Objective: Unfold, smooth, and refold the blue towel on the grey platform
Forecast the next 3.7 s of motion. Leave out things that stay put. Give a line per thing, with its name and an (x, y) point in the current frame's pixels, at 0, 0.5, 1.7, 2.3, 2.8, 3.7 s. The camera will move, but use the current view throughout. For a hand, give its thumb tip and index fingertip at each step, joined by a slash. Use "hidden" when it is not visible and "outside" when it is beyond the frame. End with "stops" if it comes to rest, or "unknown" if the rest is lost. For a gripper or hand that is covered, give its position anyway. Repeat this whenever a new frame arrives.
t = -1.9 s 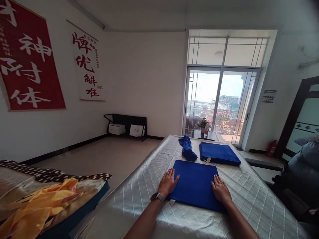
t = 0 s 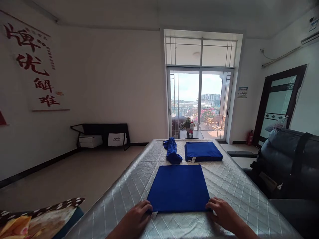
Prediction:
folded blue towel: (179, 188) (178, 185) (203, 165) (202, 146) stops
left hand: (149, 216)/(154, 214) (159, 218)/(158, 204) (180, 143)/(181, 145) (189, 152)/(191, 152) (189, 157)/(190, 157) (176, 161)/(177, 156)
right hand: (212, 212)/(206, 210) (210, 192)/(206, 195) (222, 142)/(221, 144) (220, 151)/(219, 151) (220, 156)/(219, 155) (213, 160)/(212, 153)

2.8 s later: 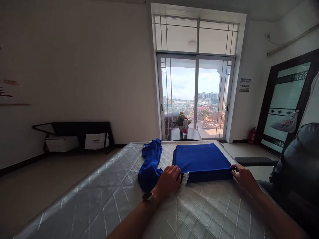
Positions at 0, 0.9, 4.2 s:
left hand: (179, 175)/(181, 176) (154, 184)/(159, 172) unknown
right hand: (232, 171)/(229, 169) (219, 177)/(217, 165) unknown

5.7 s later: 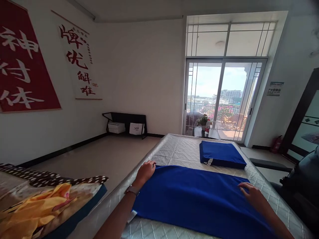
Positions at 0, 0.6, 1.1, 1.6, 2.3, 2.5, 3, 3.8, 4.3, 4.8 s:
left hand: (154, 166)/(157, 166) (160, 169)/(161, 164) (162, 168)/(162, 163) (162, 169)/(161, 163) (161, 170)/(160, 164) (160, 170)/(160, 164) (160, 170)/(159, 165) (198, 174)/(199, 170) (198, 177)/(201, 173) (186, 173)/(185, 168)
right hand: (242, 190)/(238, 191) (236, 186)/(237, 179) (236, 186)/(237, 179) (238, 185)/(240, 179) (240, 185)/(241, 180) (241, 185)/(242, 180) (241, 184)/(243, 179) (200, 176)/(199, 170) (199, 178)/(198, 171) (216, 180)/(217, 174)

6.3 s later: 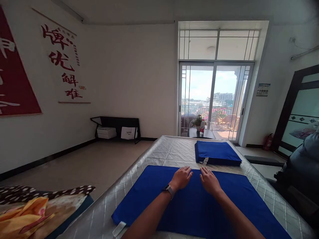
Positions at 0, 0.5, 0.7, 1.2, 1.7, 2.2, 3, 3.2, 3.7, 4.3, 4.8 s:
left hand: (190, 174)/(191, 170) (194, 178)/(196, 172) (191, 178)/(193, 171) (157, 173)/(158, 167) (151, 172)/(152, 167) (196, 182)/(198, 173) (178, 185)/(179, 178) (156, 187)/(156, 179) (142, 195)/(142, 184) (185, 221)/(190, 204) (128, 214)/(133, 198)
right hand: (202, 176)/(202, 169) (195, 178)/(195, 171) (198, 178)/(200, 171) (237, 182)/(239, 176) (240, 183)/(242, 177) (198, 183)/(197, 173) (211, 188)/(213, 179) (233, 195)/(235, 185) (251, 204)/(250, 192) (199, 221)/(201, 203) (267, 233)/(260, 216)

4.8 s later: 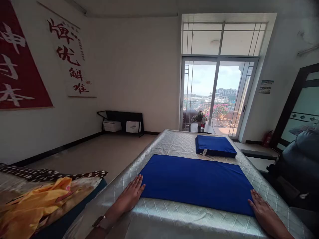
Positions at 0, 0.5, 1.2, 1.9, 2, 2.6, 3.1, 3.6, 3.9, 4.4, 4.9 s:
left hand: (141, 189)/(144, 179) (155, 178)/(156, 169) (193, 166)/(193, 160) (154, 159)/(155, 155) (155, 159)/(155, 155) (156, 158)/(155, 155) (157, 157)/(156, 153) (192, 163)/(193, 158) (193, 166)/(194, 160) (192, 165)/(192, 160) (164, 160)/(164, 156)
right hand: (251, 207)/(248, 196) (241, 198)/(239, 190) (193, 165)/(195, 161) (234, 171)/(235, 166) (234, 171)/(235, 166) (235, 171)/(237, 167) (236, 170)/(237, 167) (196, 163)/(196, 158) (193, 165)/(193, 160) (198, 165)/(199, 160) (226, 169)/(227, 164)

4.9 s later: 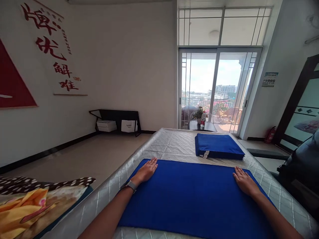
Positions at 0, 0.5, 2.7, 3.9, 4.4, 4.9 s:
left hand: (157, 166)/(158, 160) (147, 165)/(148, 159) (155, 192)/(160, 179) (120, 206)/(128, 193) (121, 203)/(126, 191) (123, 201)/(126, 186)
right hand: (234, 175)/(234, 168) (243, 175)/(245, 170) unknown

